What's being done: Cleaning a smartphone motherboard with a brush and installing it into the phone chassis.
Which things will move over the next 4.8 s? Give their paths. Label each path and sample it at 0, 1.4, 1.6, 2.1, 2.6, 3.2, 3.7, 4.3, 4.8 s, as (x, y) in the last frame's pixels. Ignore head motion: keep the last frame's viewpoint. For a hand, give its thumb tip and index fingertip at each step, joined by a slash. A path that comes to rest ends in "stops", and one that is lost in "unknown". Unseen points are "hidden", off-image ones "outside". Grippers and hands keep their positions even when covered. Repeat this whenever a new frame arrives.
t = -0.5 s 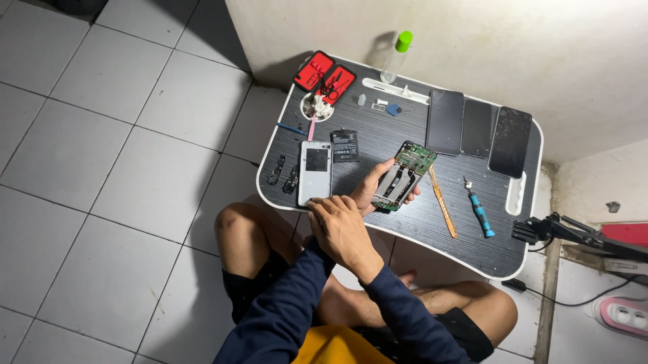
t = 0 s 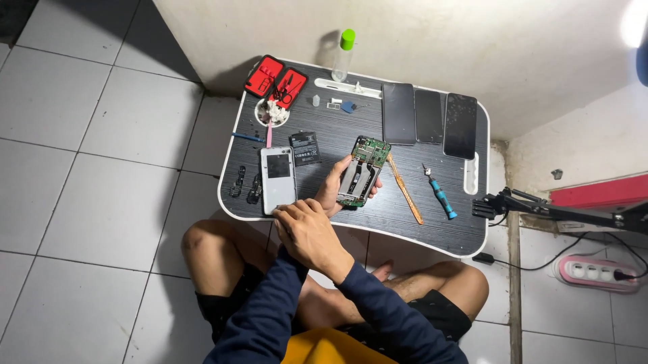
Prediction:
small black phone bracket: (238, 181) (245, 167) (263, 169) (361, 179) (367, 181) (369, 178) (388, 177) (375, 158) (370, 140)
left hand: (350, 155)/(379, 170) (344, 151)/(373, 168) (344, 150)/(364, 168) (347, 154)/(366, 162) (347, 152)/(364, 159) (349, 151)/(366, 156) (352, 154)/(372, 160) (349, 153)/(374, 161) (351, 157)/(373, 154)
right hand: (274, 221)/(275, 216) (262, 153)/(251, 160) (282, 155)/(271, 161) (379, 179)/(371, 176) (386, 184)/(379, 179) (385, 186)/(384, 186) (386, 190)/(388, 192) (379, 161)/(385, 145) (368, 144)/(369, 133)

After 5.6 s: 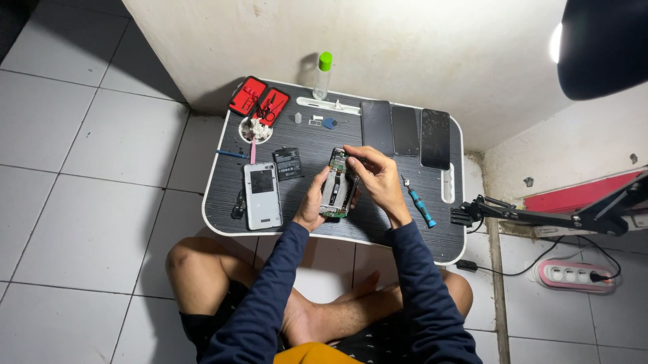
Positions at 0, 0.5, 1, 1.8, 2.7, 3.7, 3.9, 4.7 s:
open phone chassis with green motherboard: (338, 184) (347, 187) (348, 186) (348, 185) (345, 191) (341, 195) (340, 196) (338, 200)
small black phone bracket: (342, 155) (351, 161) (351, 162) (349, 160) (348, 164) (346, 166) (344, 167) (343, 170)
left hand: (329, 166)/(354, 177) (346, 165)/(354, 175) (338, 161)/(340, 181) (336, 165)/(342, 181) (336, 163)/(341, 178) (336, 171)/(344, 178) (333, 170)/(340, 179) (337, 170)/(330, 186)
right hand: (347, 160)/(343, 149) (349, 165)/(349, 151) (354, 166)/(353, 156) (363, 161)/(357, 154) (361, 164)/(353, 158) (360, 166)/(357, 164) (358, 169)/(354, 167) (355, 179)/(356, 167)

